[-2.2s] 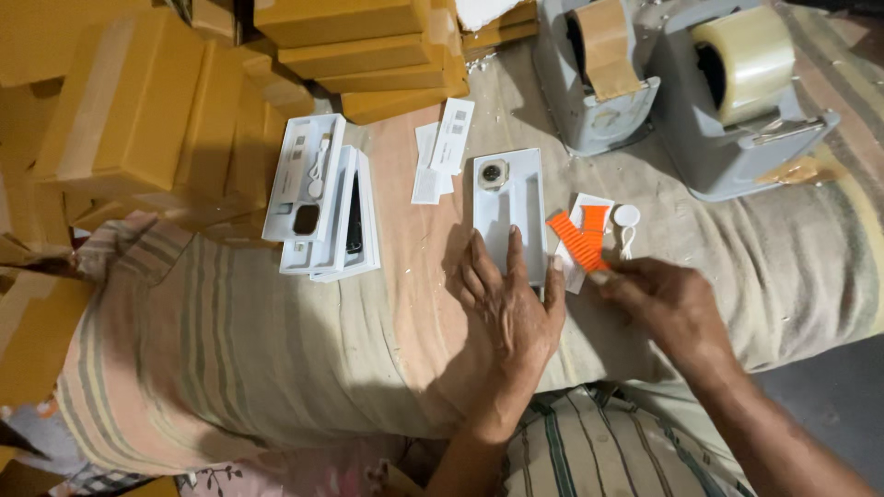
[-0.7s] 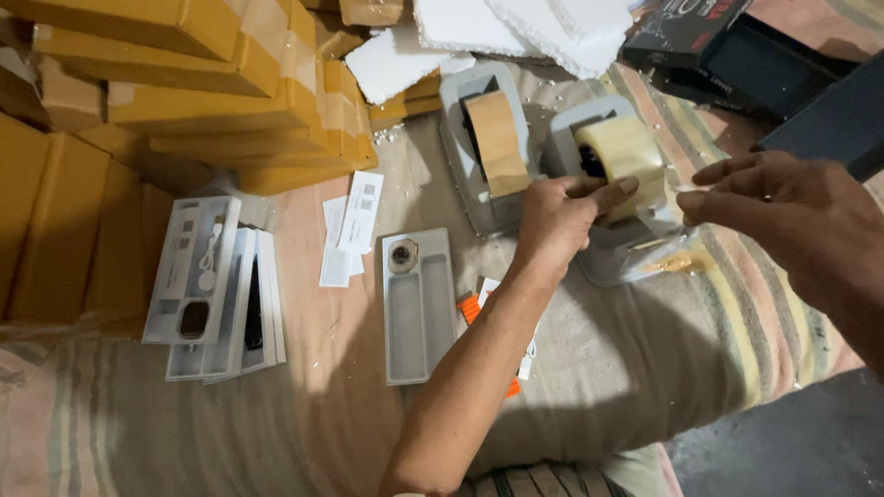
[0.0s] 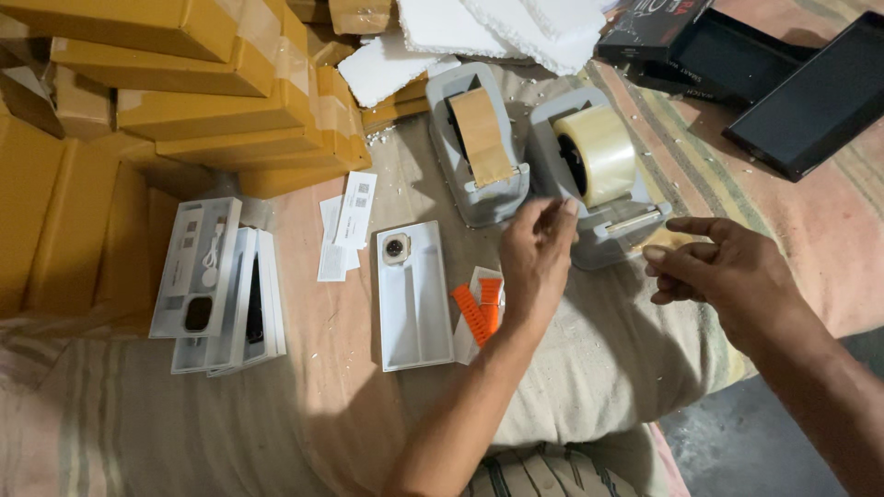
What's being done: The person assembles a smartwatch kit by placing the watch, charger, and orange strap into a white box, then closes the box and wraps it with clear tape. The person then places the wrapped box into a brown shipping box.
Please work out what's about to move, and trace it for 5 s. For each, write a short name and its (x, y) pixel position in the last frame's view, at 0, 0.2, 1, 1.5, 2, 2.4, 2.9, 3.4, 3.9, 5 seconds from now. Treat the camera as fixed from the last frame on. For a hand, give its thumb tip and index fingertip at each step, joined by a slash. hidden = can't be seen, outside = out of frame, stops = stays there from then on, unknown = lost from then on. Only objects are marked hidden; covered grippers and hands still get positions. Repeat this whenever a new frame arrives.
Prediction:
piece of clear tape: (615, 229) (610, 243) (611, 257) (595, 247) (597, 249) (596, 253) (582, 258) (472, 281) (359, 283) (375, 287)
left hand: (574, 201)/(575, 206) (572, 230)/(587, 252) (595, 217)/(604, 250) (576, 212)/(593, 233) (586, 216)/(597, 230) (587, 235)/(596, 241) (578, 229)/(588, 242) (475, 321)/(455, 273) (366, 309)/(314, 276) (364, 322)/(333, 301)
right hand: (658, 251)/(676, 230) (651, 236)/(668, 215) (638, 239)/(653, 220) (623, 226)/(639, 210) (616, 238)/(634, 225) (598, 261)/(610, 242) (584, 265)/(607, 246) (499, 286)/(510, 244) (364, 279)/(378, 242) (375, 278)/(392, 241)

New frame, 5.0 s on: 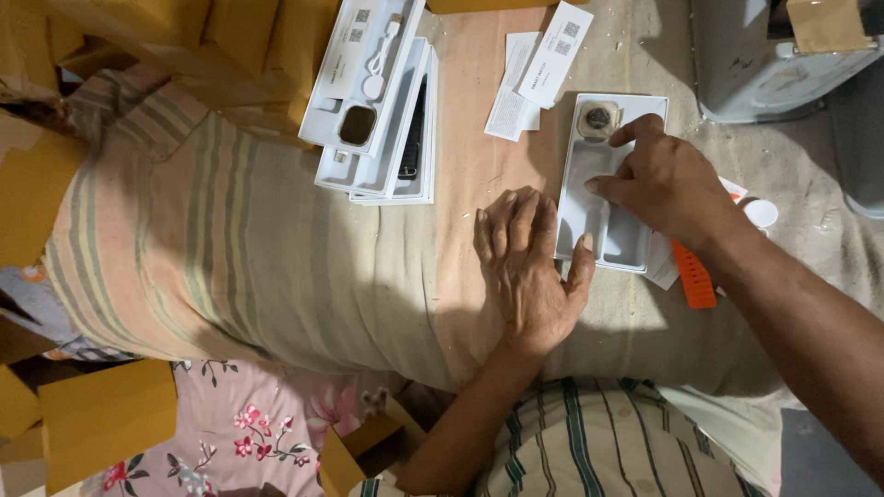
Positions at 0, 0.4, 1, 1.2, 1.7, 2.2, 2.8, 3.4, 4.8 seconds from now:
white watch charger with cable: (760, 215) (760, 215) (760, 215) (760, 215) (760, 215) (760, 215) (760, 215) (760, 215) (650, 188)
piece of clear tape: (583, 197) (592, 196) (604, 190) (612, 179) (619, 174) (620, 183) (625, 175) hidden hidden
left hand: (587, 241)/(546, 202) (602, 265)/(573, 199) (614, 267)/(599, 209) (621, 251)/(593, 186) (633, 233)/(593, 167) (662, 243)/(593, 197) (633, 216)/(611, 200) (619, 219)/(608, 203) (624, 211)/(610, 197)
right hand: (594, 187)/(625, 143) (597, 193)/(634, 141) (604, 176)/(640, 136) (619, 157)/(638, 133) (642, 174)/(622, 141) (639, 159)/(631, 132) (627, 157)/(620, 152) (698, 98)/(745, 86) (648, 208)/(670, 211)

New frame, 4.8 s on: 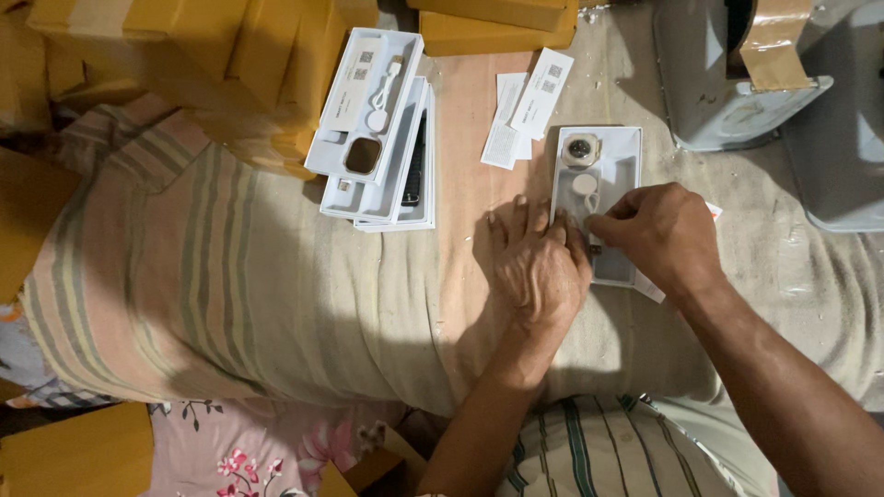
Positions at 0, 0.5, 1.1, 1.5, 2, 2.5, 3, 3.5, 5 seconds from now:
white watch charger with cable: (588, 204) (573, 204) (575, 207) (570, 204) (565, 204) (567, 204) (563, 196) (560, 195) (556, 206)
left hand: (571, 227)/(559, 215) (573, 227)/(562, 215) (571, 236)/(560, 217) (567, 226)/(557, 215) (579, 242)/(549, 223) (567, 249)/(559, 216) (564, 247)/(566, 206) (566, 246)/(559, 204) (574, 258)/(564, 215)
right hand: (593, 224)/(613, 227) (596, 236)/(590, 222) (598, 229)/(595, 210) (586, 222)/(590, 211) (576, 226)/(588, 212) (579, 224)/(589, 210) (601, 204)/(582, 192) (576, 211)/(579, 186) (578, 214)/(584, 203)

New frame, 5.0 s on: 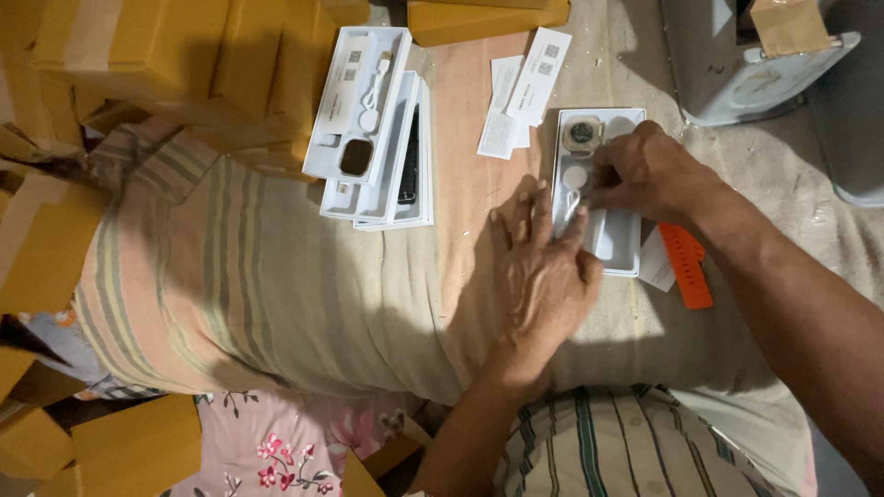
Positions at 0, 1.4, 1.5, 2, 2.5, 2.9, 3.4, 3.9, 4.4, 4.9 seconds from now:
left hand: (589, 251)/(578, 205) (630, 293)/(564, 233) (639, 287)/(576, 206) (642, 285)/(572, 211) (614, 254)/(553, 190) (631, 285)/(558, 185) (593, 334)/(555, 196) (598, 318)/(558, 197) (581, 304)/(560, 199) (584, 278)/(563, 193)
right hand: (594, 202)/(601, 190) (581, 174)/(589, 164) (581, 176)/(591, 166) (584, 177)/(595, 163) (587, 177)/(598, 161) (597, 212)/(588, 183) (576, 259)/(577, 189) (580, 269)/(585, 204) (575, 286)/(580, 216) (582, 286)/(585, 246)

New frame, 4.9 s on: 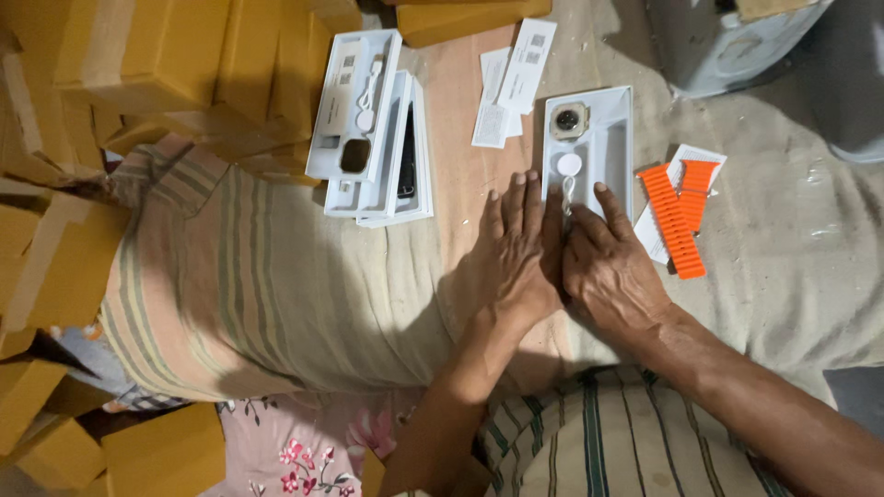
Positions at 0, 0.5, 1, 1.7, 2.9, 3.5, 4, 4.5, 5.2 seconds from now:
long orange watch strap: (671, 221) (671, 221) (671, 221) (780, 196) (752, 206) (720, 256) stops
short orange watch strap: (695, 192) (695, 192) (695, 192) (689, 188) (719, 200) (711, 224) stops
left hand: (579, 259)/(551, 176) (592, 303)/(564, 201) (640, 235)/(568, 164) (689, 226)/(664, 205) (734, 187)/(707, 203) outside/(844, 78) outside/(840, 63) outside/(842, 101) outside
right hand: (576, 265)/(576, 226) (604, 307)/(600, 267) (712, 279)/(713, 256) (764, 221)/(782, 222) (737, 232)/(744, 224) outside outside outside outside

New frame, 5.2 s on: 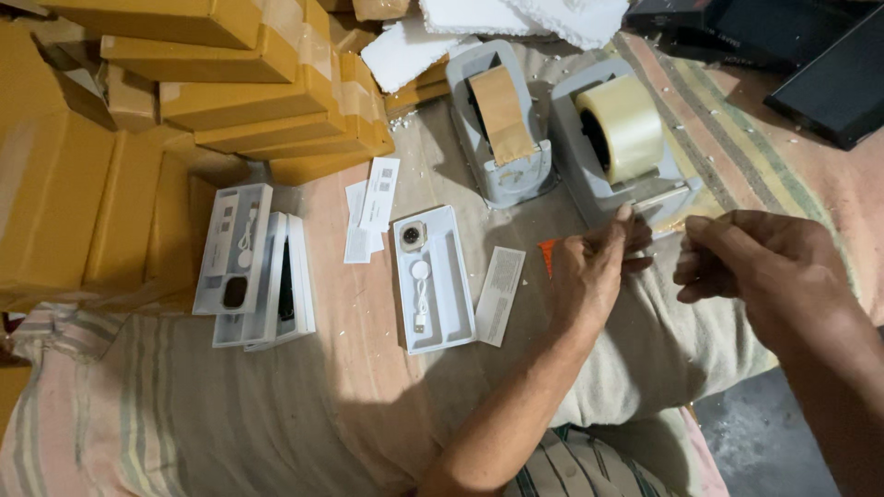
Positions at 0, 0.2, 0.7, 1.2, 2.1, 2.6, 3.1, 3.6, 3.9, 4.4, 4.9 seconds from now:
piece of clear tape: (663, 242) (666, 251) (665, 244) (659, 245) (471, 282) (475, 276) (505, 279) (491, 277) (489, 279) (484, 285) (478, 282)
left hand: (625, 212)/(644, 235) (623, 213)/(638, 231) (660, 218)/(657, 237) (665, 215)/(662, 227) (479, 314)/(449, 267) (475, 317)/(429, 290) (474, 322)/(428, 295) (480, 322)/(435, 295) (482, 323)/(436, 295) (482, 323)/(436, 295) (483, 324)/(460, 276)
right hand: (705, 217)/(688, 238) (699, 237)/(684, 254) (678, 255)/(678, 241) (670, 255)/(661, 261) (495, 280)/(500, 285) (482, 269)/(498, 277) (494, 262)/(513, 269) (487, 266)/(506, 274) (491, 273)/(517, 266) (482, 280)/(505, 267) (481, 274)/(504, 264)

